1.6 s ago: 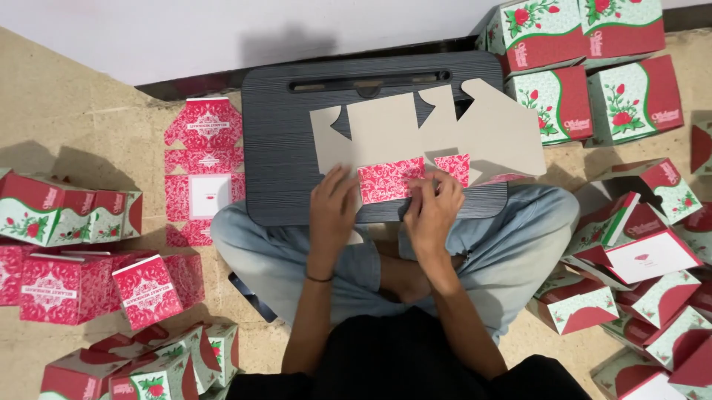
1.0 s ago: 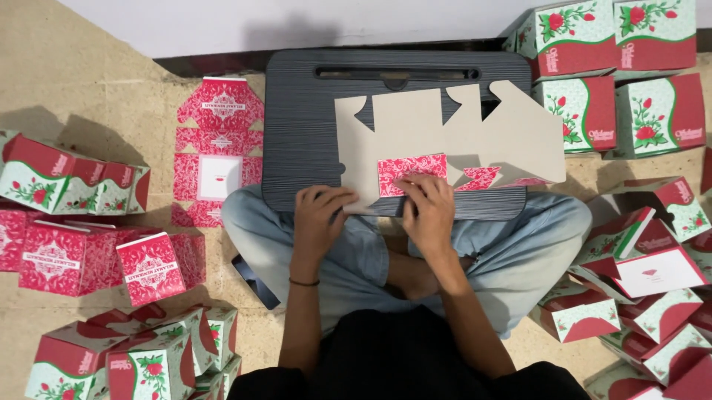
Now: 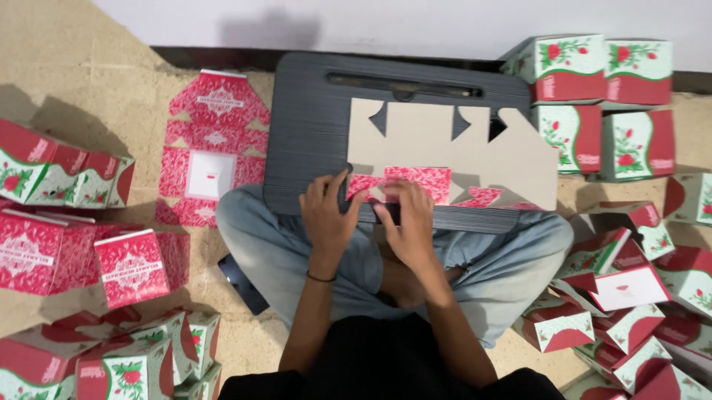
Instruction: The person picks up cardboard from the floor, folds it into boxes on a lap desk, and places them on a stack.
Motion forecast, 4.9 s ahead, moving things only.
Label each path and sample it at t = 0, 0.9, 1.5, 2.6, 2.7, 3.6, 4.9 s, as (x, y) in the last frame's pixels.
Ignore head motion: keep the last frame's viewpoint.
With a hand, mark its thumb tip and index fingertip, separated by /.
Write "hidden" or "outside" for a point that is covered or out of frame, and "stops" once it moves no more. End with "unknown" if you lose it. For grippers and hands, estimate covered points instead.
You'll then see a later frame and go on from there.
pink patterned cardboard box: (445, 156) (354, 277) (426, 364) (347, 182) (349, 182) (346, 177) (350, 184)
left hand: (368, 193)/(346, 173) (277, 285)/(285, 287) (356, 339)/(349, 336) (401, 215)/(430, 195) (393, 210)/(421, 190) (421, 201)/(416, 194) (350, 213)/(376, 191)
right hand: (374, 205)/(383, 193) (491, 310)/(514, 277) (462, 389)/(445, 384) (443, 217)/(427, 206) (449, 219)/(429, 205) (424, 198)/(458, 187) (410, 241)/(397, 211)

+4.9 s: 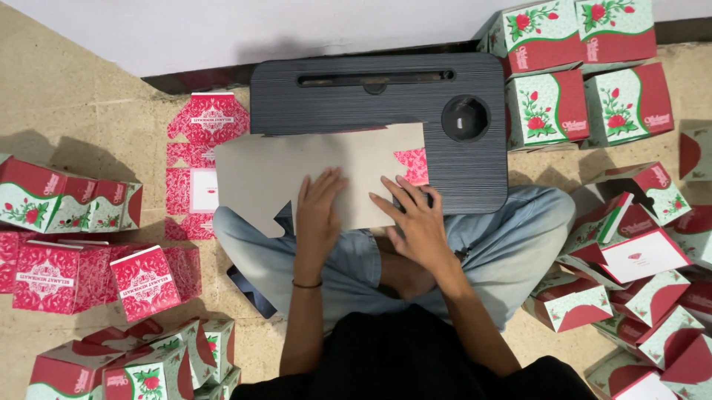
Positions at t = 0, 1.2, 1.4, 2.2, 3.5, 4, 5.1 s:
pink patterned cardboard box: (323, 178) (348, 182) (348, 182) (357, 177) (363, 168) (400, 147) (473, 154)
left hand: (325, 206)/(348, 181) (363, 183)/(371, 171) (363, 185)/(371, 171) (326, 228)/(344, 197) (342, 185)/(319, 177) (359, 182)/(344, 166) (413, 175)/(399, 156)
right hand: (391, 228)/(372, 199) (368, 185)/(400, 167) (390, 183)/(415, 178) (421, 185)/(411, 182) (422, 196)/(439, 192) (500, 164)/(508, 166) (417, 181)/(431, 180)

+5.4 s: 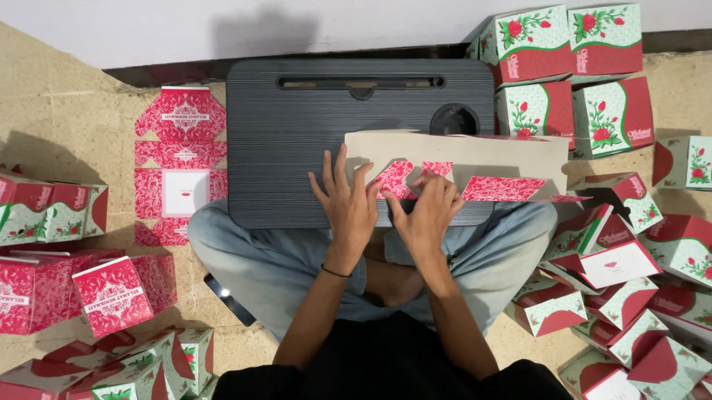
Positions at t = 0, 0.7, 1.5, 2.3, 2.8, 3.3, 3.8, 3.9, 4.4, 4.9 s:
pink patterned cardboard box: (456, 168) (451, 171) (359, 174) (352, 174) (352, 170) (367, 156) (362, 168) (358, 167) (360, 163) (358, 159)
left hand: (377, 182)/(370, 168) (325, 207)/(337, 202) (378, 196)/(377, 194) (378, 202)/(375, 204) (379, 203)/(377, 203) (326, 203)/(312, 176) (361, 198)/(359, 189) (369, 197)/(363, 193) (366, 203)/(359, 202) (375, 203)/(372, 204)
right hand: (385, 196)/(416, 188) (529, 233)/(557, 239) (441, 210)/(434, 209) (427, 205)/(425, 205) (415, 207)/(424, 195) (429, 199)/(428, 202) (434, 198)/(432, 199) (427, 201)/(425, 204) (420, 208)/(419, 210) (413, 210)/(412, 212)

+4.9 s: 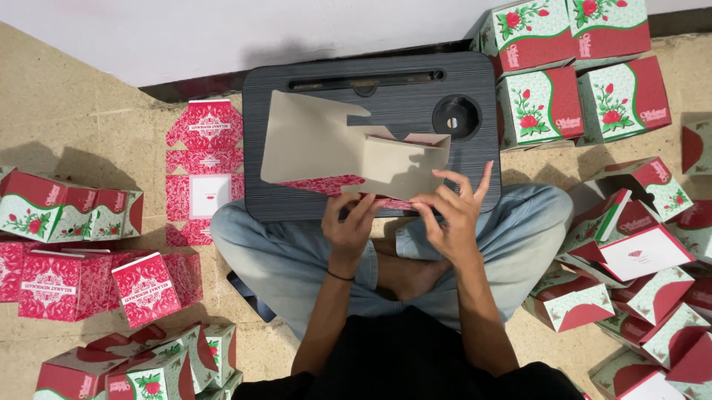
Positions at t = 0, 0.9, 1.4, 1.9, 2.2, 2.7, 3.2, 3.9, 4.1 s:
pink patterned cardboard box: (358, 153) (374, 124) (367, 116) (379, 146) (404, 143) (414, 145) stops
left hand: (377, 195)/(373, 195) (318, 188)/(317, 165) (342, 149)/(341, 129) (375, 186)/(375, 187) (379, 183)/(377, 186) (384, 181)/(382, 184) (389, 187)/(393, 188) (393, 197)/(394, 189) (386, 196)/(379, 199)
right hand: (412, 199)/(411, 202) (363, 274)/(355, 270) (393, 226)/(385, 222) (403, 192)/(400, 184) (410, 181)/(409, 182) (422, 182)/(424, 182) (410, 189)/(404, 189) (416, 194)/(400, 195) (419, 190)/(401, 191)

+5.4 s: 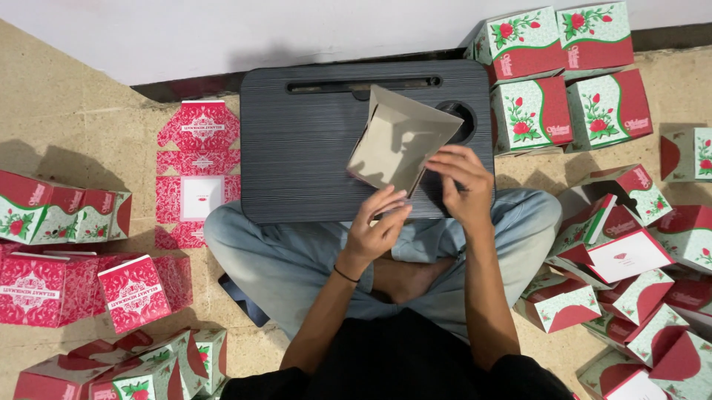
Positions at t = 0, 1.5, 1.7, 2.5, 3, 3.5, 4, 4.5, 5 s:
pink patterned cardboard box: (400, 142) (403, 153) (405, 158) (402, 159) (408, 165) (410, 165) (411, 164) (403, 162) (397, 168)
left hand: (406, 211)/(413, 206) (370, 172)/(373, 153) (367, 174)/(377, 161) (369, 179)/(374, 161) (379, 143)/(370, 122) (393, 158)/(370, 124) (371, 165)/(369, 145) (368, 175)/(365, 160) (355, 188)/(372, 161)
right hand: (440, 162)/(424, 168) (430, 174)/(437, 154) (436, 181)/(439, 160) (435, 183)/(435, 161) (453, 147)/(460, 130) (453, 156)/(461, 137) (452, 168)/(458, 151) (434, 184)/(430, 155) (432, 194)/(422, 171)

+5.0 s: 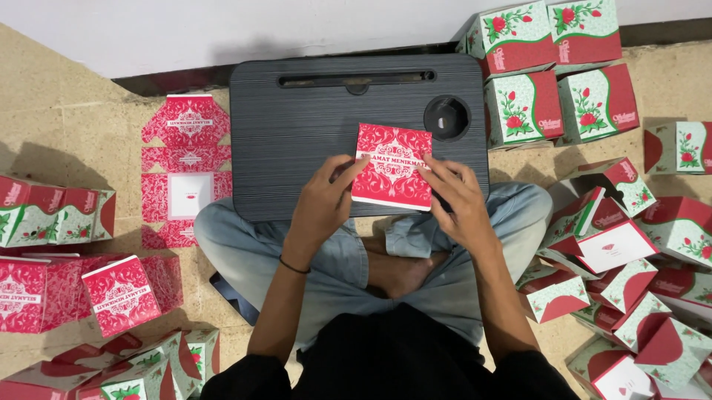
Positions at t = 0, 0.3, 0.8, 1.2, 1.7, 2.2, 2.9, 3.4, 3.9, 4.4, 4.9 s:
pink patterned cardboard box: (393, 167) (388, 174) (384, 175) (382, 177) (127, 245) (88, 297) stops
flat pink patterned cardboard sheet: (187, 171) (187, 171) (187, 171) (187, 171) (187, 171) (187, 171) (187, 171) (187, 171) (183, 168) (182, 170) (139, 163)
left hand: (349, 187)/(368, 160) (348, 214)/(368, 169) (359, 243)/(344, 140) (349, 227)/(359, 133) (185, 239)/(102, 297) (117, 290)/(92, 328) (191, 228)/(193, 237) (194, 228)/(189, 234) (193, 231)/(190, 234) (175, 227)/(168, 235) (143, 229)/(143, 229)
right hand: (428, 193)/(418, 170) (425, 218)/(409, 184) (422, 203)/(423, 170) (437, 166)/(455, 136) (424, 166)/(438, 142) (418, 166)/(427, 147) (416, 167)/(420, 155) (416, 165)/(418, 155) (414, 162)/(416, 153) (418, 163)/(418, 154) (426, 165)/(427, 158)

